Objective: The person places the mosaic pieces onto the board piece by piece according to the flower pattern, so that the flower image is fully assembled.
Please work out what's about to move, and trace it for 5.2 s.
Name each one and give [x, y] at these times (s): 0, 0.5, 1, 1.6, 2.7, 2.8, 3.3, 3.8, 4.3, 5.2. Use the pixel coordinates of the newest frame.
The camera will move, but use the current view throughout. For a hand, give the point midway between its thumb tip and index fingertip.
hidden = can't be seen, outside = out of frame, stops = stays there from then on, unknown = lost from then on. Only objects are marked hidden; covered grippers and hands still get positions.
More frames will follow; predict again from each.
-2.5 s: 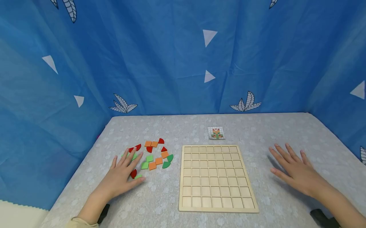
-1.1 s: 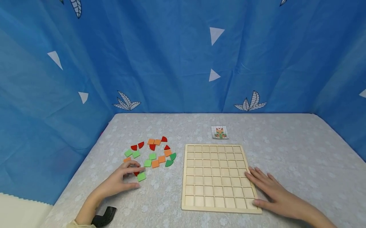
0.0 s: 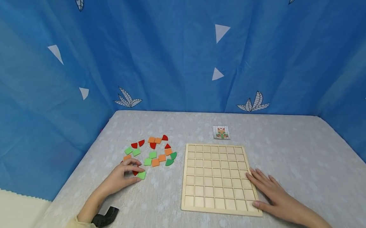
light green square tile: [142, 175] [141, 175] [140, 176] [140, 172] [199, 178] [205, 181] [219, 193] [220, 201] stops
left hand: [141, 177] [140, 178] [140, 178] [138, 175] [200, 178] [206, 182] [221, 195] [219, 202] [220, 206] [195, 168]

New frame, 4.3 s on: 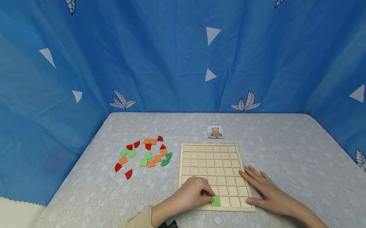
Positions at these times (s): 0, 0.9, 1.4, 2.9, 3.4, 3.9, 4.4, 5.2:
light green square tile: [148, 156] [148, 156] [148, 156] [148, 157] [153, 153] [176, 154] [209, 173] [213, 186]
left hand: [215, 203] [190, 167] [147, 151] [146, 157] [151, 152] [175, 153] [207, 172] [212, 185]

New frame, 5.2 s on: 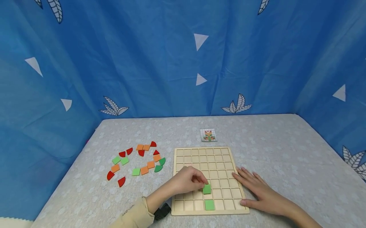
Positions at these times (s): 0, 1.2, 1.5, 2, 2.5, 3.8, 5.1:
light green square tile: [136, 172] [136, 172] [136, 172] [136, 172] [135, 171] [166, 158] [206, 182]
left hand: [206, 188] [180, 177] [147, 165] [135, 174] [134, 174] [164, 158] [205, 182]

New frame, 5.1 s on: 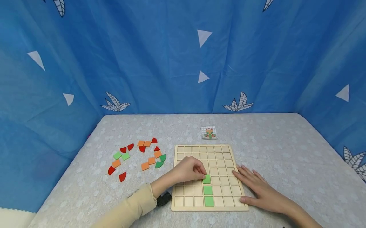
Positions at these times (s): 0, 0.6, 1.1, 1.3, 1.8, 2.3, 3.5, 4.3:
orange square tile: [145, 166] [145, 166] [145, 166] [145, 166] [145, 166] [145, 166] [190, 178] [197, 188]
left hand: [206, 180] [206, 181] [184, 167] [164, 162] [143, 167] [143, 169] [188, 178] [196, 188]

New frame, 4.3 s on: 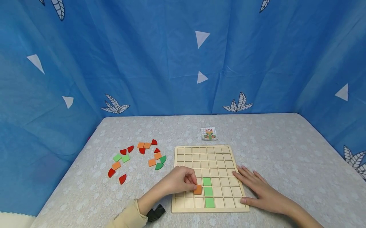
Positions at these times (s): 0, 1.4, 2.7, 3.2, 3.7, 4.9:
orange square tile: [152, 162] [152, 162] [153, 163] [156, 162] [181, 167] [217, 190]
left hand: [196, 190] [154, 159] [150, 165] [154, 161] [181, 166] [217, 189]

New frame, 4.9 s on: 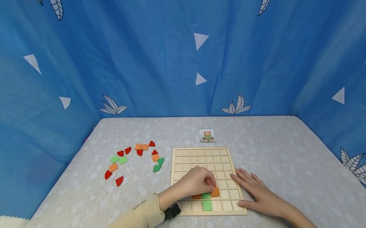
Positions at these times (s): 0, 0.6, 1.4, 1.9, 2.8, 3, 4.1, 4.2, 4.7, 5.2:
left hand: [215, 191] [214, 195] [188, 166] [154, 155] [161, 163] [162, 163] [156, 159] stops

